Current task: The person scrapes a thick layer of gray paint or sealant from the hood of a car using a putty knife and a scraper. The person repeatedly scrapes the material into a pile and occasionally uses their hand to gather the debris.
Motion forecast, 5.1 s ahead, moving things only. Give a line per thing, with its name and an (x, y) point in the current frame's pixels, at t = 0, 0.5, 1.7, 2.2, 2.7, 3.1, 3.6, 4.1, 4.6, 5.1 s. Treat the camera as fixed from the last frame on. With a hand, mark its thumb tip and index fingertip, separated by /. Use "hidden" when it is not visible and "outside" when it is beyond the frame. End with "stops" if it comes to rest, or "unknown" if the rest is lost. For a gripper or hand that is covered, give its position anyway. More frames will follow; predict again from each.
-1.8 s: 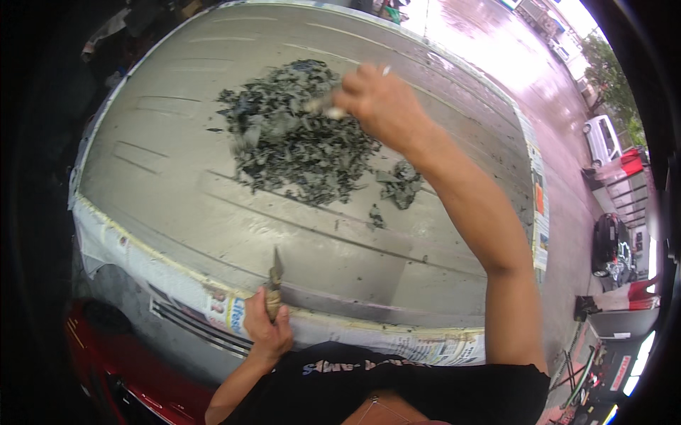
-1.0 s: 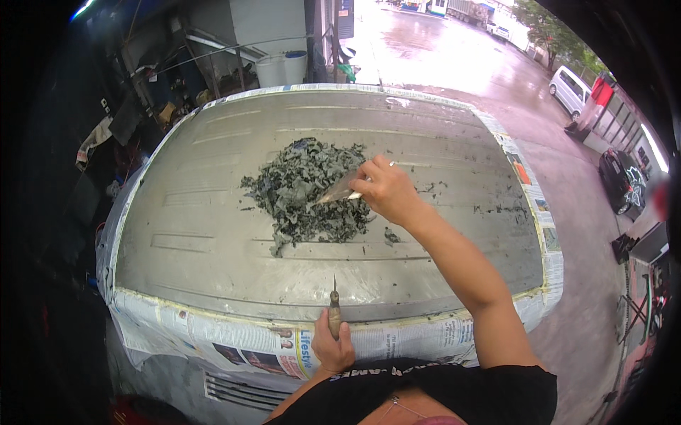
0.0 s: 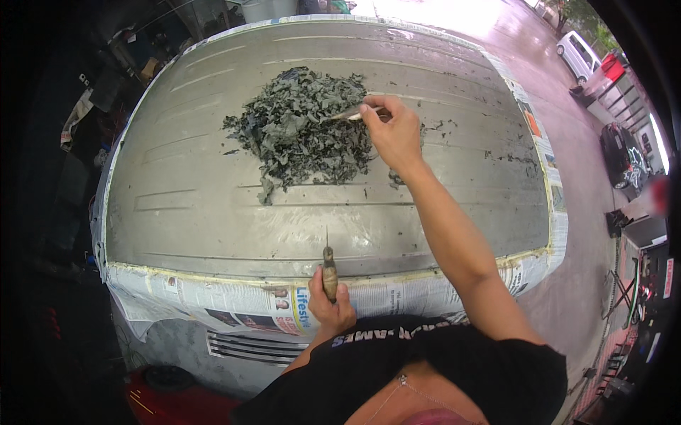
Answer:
wide metal scraper with white grip: (349, 114) (391, 101) (387, 130) (408, 121) (352, 98) (443, 167) (479, 216) (497, 252) (527, 261) (544, 282)
narrow putty knife with wooden handle: (329, 261) (324, 263) (262, 198) (319, 275) (321, 275) (315, 272) (307, 255) (308, 250) (299, 229) (298, 233)
left hand: (342, 284)/(319, 267) (339, 286)/(316, 270) (282, 224)/(272, 216) (335, 295)/(316, 287) (335, 297)/(313, 285) (334, 291)/(310, 277) (330, 273)/(305, 264) (329, 269)/(306, 259) (320, 247)/(292, 238) (316, 239)/(293, 226)
right hand: (367, 113)/(370, 103) (410, 112)/(437, 92) (396, 125)/(393, 140) (422, 114)/(414, 111) (372, 83)/(372, 88) (455, 166)/(447, 169) (492, 224)/(486, 223) (506, 265)/(504, 256) (526, 267)/(517, 265) (539, 294)/(532, 290)

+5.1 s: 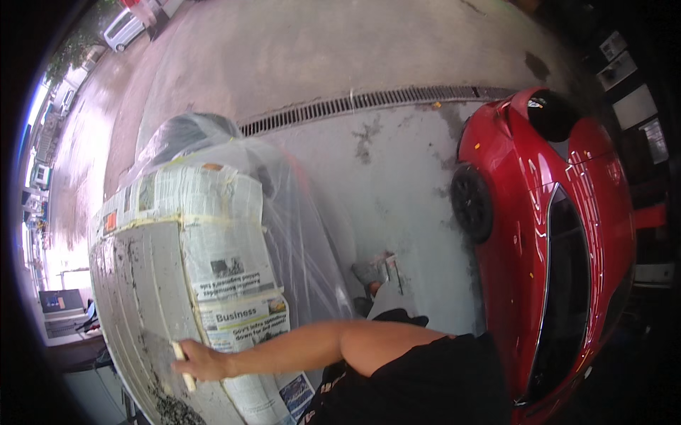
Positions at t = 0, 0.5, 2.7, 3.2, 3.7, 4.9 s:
wide metal scraper with white grip: (166, 359) (147, 379) outside outside (138, 415) (143, 422)
left hand: (240, 423)/outside outside outside outside outside outside
right hand: (175, 367)/(178, 367) (147, 374)/(148, 372) outside/(146, 424) outside (134, 411)/(136, 409) (143, 421)/(144, 416)

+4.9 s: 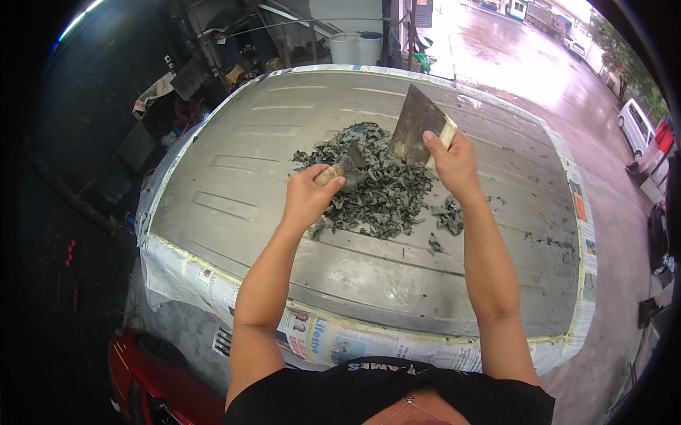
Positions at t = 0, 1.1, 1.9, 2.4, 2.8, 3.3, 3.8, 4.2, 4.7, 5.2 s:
wide metal scraper with white grip: (421, 127) (420, 143) (427, 172) (427, 168) (402, 175) (437, 172) (507, 224) (402, 160) (532, 211) (517, 193)
narrow putty knife with wooden handle: (340, 168) (357, 197) (356, 170) (346, 176) (348, 178) (293, 236) (298, 301) (298, 300) (302, 299) (303, 304)
small clump of gray paint scrapings: (449, 216) (449, 216) (449, 216) (449, 216) (449, 216) (449, 216) (449, 216) (380, 182) hidden hidden
left hand: (343, 180)/(333, 172) (351, 211)/(347, 202) (355, 181)/(348, 173) (327, 188)/(333, 174) (322, 186)/(338, 178) (297, 252)/(286, 243) (308, 310)/(294, 300) stops
right hand: (428, 133)/(429, 139) (431, 139)/(427, 138) (431, 173)/(434, 167) (430, 162)/(434, 163) (401, 170)/(408, 166) (454, 149)/(460, 157) (514, 220)/(513, 220) (415, 151)/(418, 149) (541, 203)/(536, 197) (524, 185)/(518, 176)

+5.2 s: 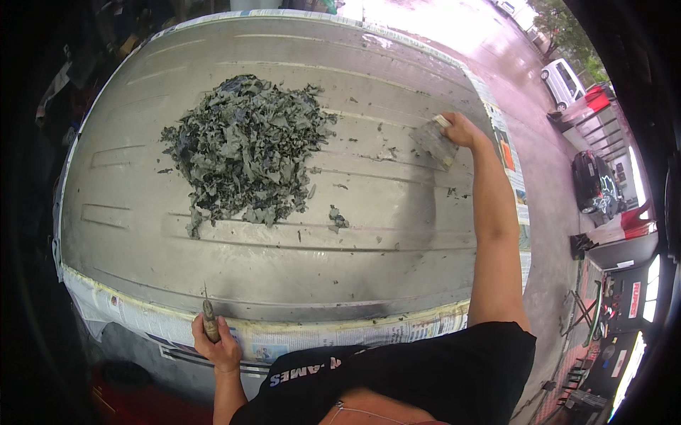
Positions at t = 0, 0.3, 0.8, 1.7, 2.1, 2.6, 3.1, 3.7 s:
wide metal scraper with white grip: (434, 141) (374, 139) (424, 141) (412, 149) (405, 160) (398, 154) (416, 165) (401, 155)
right hand: (443, 133)/(435, 123) (379, 126)/(366, 116) (424, 134)/(420, 124) (412, 140)/(415, 130) (406, 151)/(418, 132) (391, 146)/(396, 130) (412, 152)/(418, 138) (399, 150)/(406, 140)

